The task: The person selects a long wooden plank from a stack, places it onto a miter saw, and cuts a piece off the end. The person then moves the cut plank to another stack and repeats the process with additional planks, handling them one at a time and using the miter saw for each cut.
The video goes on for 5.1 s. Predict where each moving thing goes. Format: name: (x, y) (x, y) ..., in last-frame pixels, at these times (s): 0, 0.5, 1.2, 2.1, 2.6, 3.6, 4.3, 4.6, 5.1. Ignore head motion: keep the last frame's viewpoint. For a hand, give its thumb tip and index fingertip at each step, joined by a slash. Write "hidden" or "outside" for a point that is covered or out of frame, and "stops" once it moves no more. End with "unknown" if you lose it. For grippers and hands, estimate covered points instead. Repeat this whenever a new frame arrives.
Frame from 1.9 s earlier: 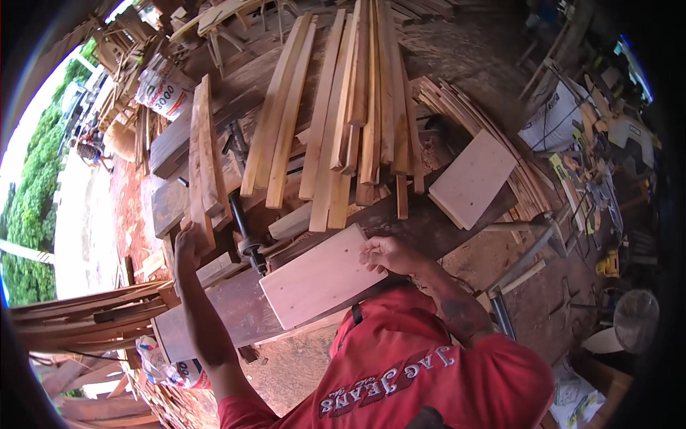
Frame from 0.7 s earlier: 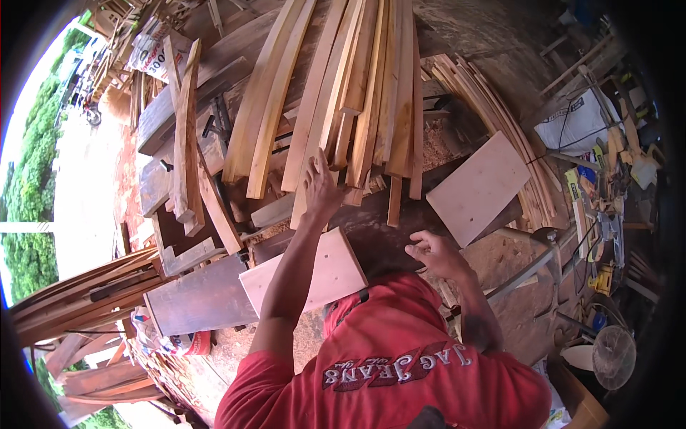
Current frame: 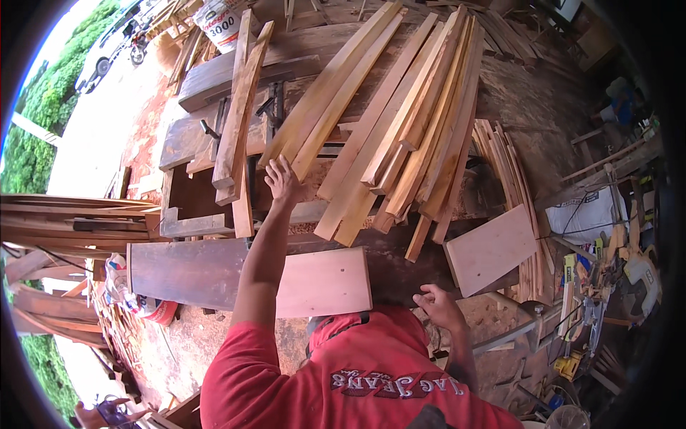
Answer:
pair of long pale wooden planks: (320, 80) (323, 78) (337, 81) (343, 83) (348, 83) (350, 75) (349, 71) (337, 77) (278, 240)
long narrow yellowish plank: (341, 94) (341, 94) (357, 96) (362, 100) stops
left hand: (304, 182)/(277, 151) (289, 178)/(287, 147) (330, 142)/(348, 147) (311, 161)/(307, 167) (336, 92)/(343, 100) (322, 179)/(319, 156) (324, 162)/(319, 162) (312, 179)/(309, 172) (285, 353)/(268, 311)
right hand: (416, 295)/(423, 285) (417, 292)/(425, 284) (410, 288)/(418, 281) (413, 291)/(423, 282) (408, 291)/(419, 281) (410, 290)/(422, 281) (413, 299)/(426, 289) (421, 308)/(433, 297) (346, 241)/(340, 235)

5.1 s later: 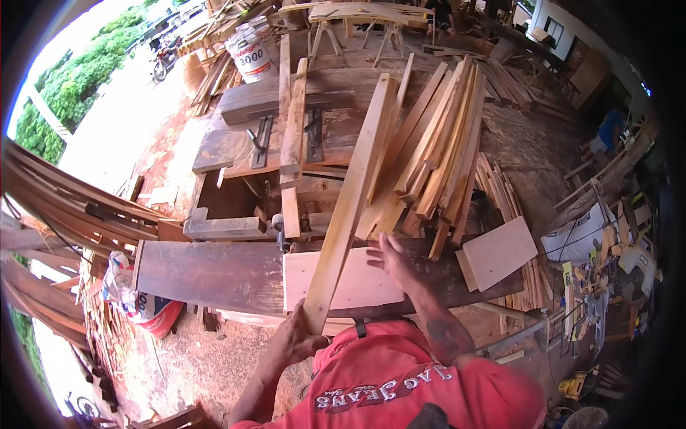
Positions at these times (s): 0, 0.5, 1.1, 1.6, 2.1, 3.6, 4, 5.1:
pair of long pale wooden planks: (349, 204) (313, 284) (464, 321) (507, 425) (516, 394) (550, 338) (487, 335) (499, 324)
left hand: (323, 339)/(306, 299) (302, 418)/(282, 391) (292, 380)/(270, 360) outside/(300, 410) outside/(372, 417) (404, 383)/(399, 375) (527, 375)/(519, 363) (520, 337)/(508, 336)
right hand: (384, 232)/(373, 234) (348, 240)/(329, 250) (436, 377)/(406, 341) (522, 415)/(503, 400) (530, 364)/(519, 360) (572, 322)/(586, 305) (565, 336)/(571, 322) (564, 319)/(568, 297)

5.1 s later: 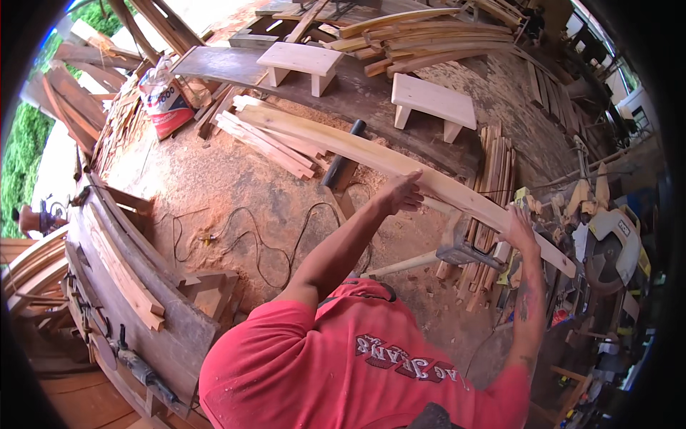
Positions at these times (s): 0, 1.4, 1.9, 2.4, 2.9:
pair of long pale wooden planks: (413, 174) (475, 298) (452, 215) (459, 204) (490, 223)
left hand: (419, 166)/(417, 187) (431, 293)/(479, 235) (361, 179)/(377, 162) (357, 171)/(372, 147) (333, 165)/(346, 146)
right hand: (499, 236)/(508, 204) (418, 272)/(422, 264) (472, 210)/(453, 208) (529, 278)/(535, 279) (551, 265)/(561, 257)

